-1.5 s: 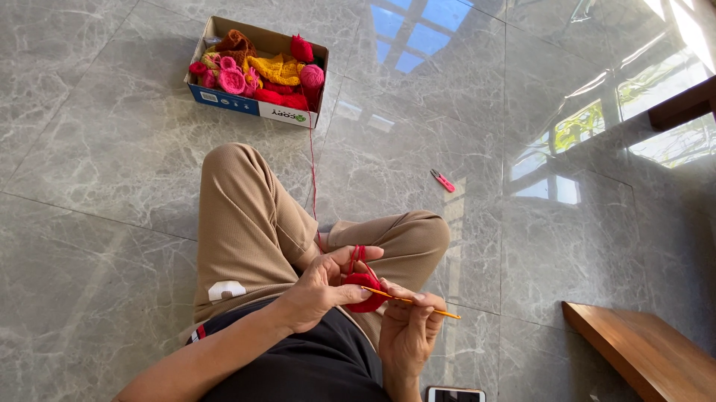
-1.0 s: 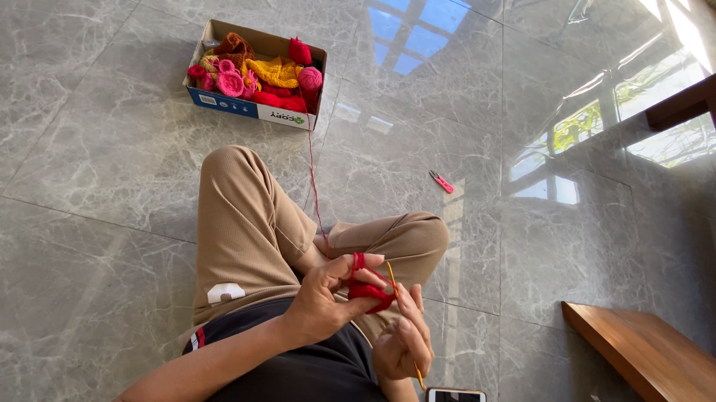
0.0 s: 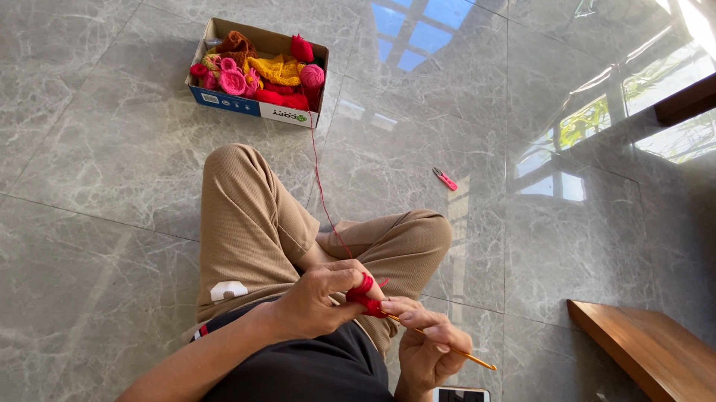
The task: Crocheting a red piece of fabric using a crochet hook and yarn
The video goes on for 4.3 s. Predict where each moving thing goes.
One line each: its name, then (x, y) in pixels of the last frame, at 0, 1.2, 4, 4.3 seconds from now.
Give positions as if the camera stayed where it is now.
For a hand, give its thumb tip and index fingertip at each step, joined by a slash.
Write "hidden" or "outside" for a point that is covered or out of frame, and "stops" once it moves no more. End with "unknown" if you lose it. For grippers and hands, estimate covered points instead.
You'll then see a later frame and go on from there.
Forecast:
orange crochet hook: (439, 341) (442, 315) hidden (453, 291)
red crocheted piece: (368, 301) (395, 325) (520, 356) (440, 315)
red yarn strand: (321, 192) (316, 194) hidden (231, 226)
left hand: (365, 310)/(373, 301) (372, 330)/(373, 307) unknown
right hand: (444, 350)/(428, 333) (462, 320)/(448, 311) (545, 334)/(547, 324) (463, 295)/(463, 285)

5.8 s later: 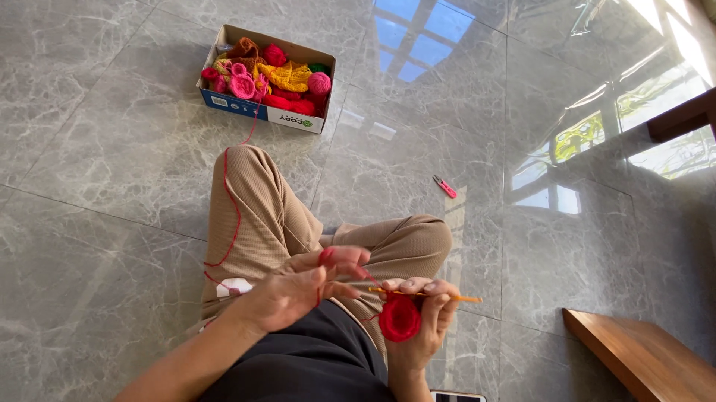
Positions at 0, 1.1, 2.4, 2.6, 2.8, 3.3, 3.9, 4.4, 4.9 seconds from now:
orange crochet hook: (427, 295) (398, 323) (438, 350) (440, 355) (442, 348) (442, 346) (382, 334) (408, 345) (430, 329)
red crocheted piece: (399, 318) (369, 311) (373, 318) (375, 319) (375, 318) (377, 321) (372, 312) (370, 314) (366, 308)
left hand: (328, 288)/(347, 265) (369, 320)/(360, 256) (369, 321)/(369, 320) (371, 324)/(372, 323) (372, 325)/(373, 321) (372, 326)/(373, 318) (370, 319)/(368, 284) (367, 315)/(370, 277) (363, 313)/(359, 281)
right hand: (441, 301)/(428, 291) (405, 336)/(402, 330) (448, 364)/(433, 345) (448, 366)/(436, 347) (452, 359)/(437, 340) (452, 359)/(439, 339) (380, 355)/(390, 359) (420, 366)/(416, 353) (444, 340)/(438, 325)

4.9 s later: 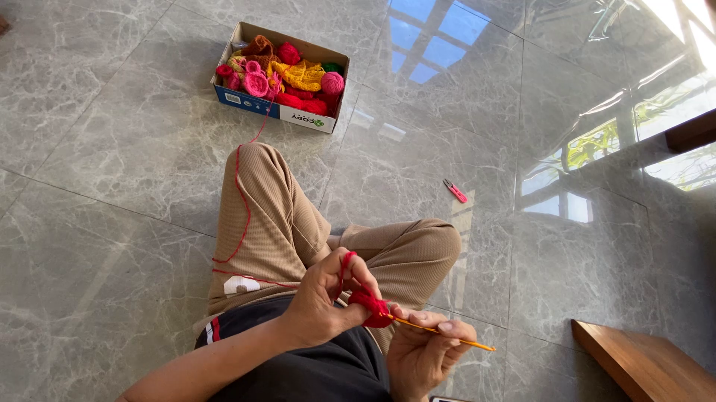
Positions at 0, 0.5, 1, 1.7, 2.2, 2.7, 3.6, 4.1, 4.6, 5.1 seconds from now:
orange crochet hook: (436, 332) (427, 312) (419, 319) (399, 325) (427, 334) (415, 319) (418, 330) (424, 334) (422, 344) (423, 328)
red crocheted piece: (371, 308) (401, 327) (390, 320) (372, 317) (359, 307) (370, 314) (341, 300) (354, 315) (345, 313) (338, 298)
left hand: (369, 313)/(365, 281) (365, 282)/(357, 218) (381, 341)/(360, 214) (381, 317)/(365, 220) (365, 308)/(371, 229) (378, 314)/(370, 232) (348, 300)/(377, 247) (365, 318)/(377, 228) (353, 315)/(381, 249) (339, 305)/(379, 268)
right hand: (450, 344)/(444, 329) (445, 320)/(434, 310) (431, 329)/(423, 317) (398, 335)/(397, 331) (430, 336)/(428, 333) (418, 325)/(416, 319) (418, 334)/(418, 332) (424, 335)/(423, 334) (419, 347)/(420, 345) (437, 333)/(430, 330)

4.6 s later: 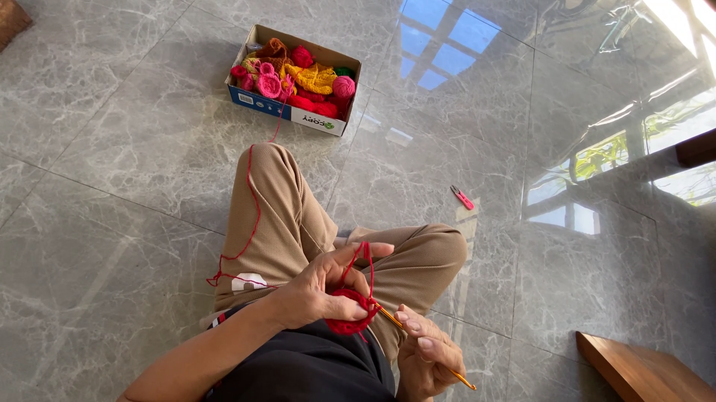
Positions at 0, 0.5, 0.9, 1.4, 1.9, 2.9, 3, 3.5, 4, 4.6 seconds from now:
orange crochet hook: (425, 346) (426, 331) (429, 334) (430, 320) (421, 317) (427, 326) (427, 328) (426, 319) (419, 302) (424, 325)
red crocheted piece: (350, 312) (343, 297) (354, 305) (362, 313) (371, 314) (358, 315) (356, 315) (349, 295) (376, 301) (377, 307)
left hand: (357, 314)/(387, 250) (344, 304)/(385, 269) (362, 313)/(390, 270) (372, 317)/(390, 271) (381, 317)/(385, 248) (366, 320)/(386, 252) (365, 319)/(386, 253) (355, 303)/(383, 264) (383, 316)/(394, 254) (386, 315)/(386, 257)
right hand: (422, 349)/(423, 347) (440, 337)/(433, 333) (439, 339)/(435, 335) (444, 326)/(436, 318) (430, 322)/(427, 315) (437, 333)/(433, 328) (437, 335)/(433, 330) (446, 325)/(437, 319) (434, 311)/(426, 299) (428, 330)/(429, 326)

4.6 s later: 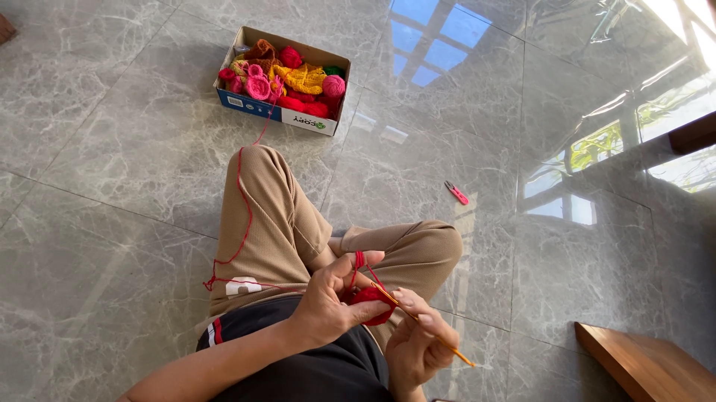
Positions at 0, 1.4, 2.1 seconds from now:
orange crochet hook: (421, 322) (435, 335) (395, 348)
left hand: (382, 312)/(381, 255) (375, 312)/(377, 275) (379, 309)/(372, 265)
right hand: (424, 327)/(426, 323) (444, 343)/(437, 328) (387, 345)/(393, 346)

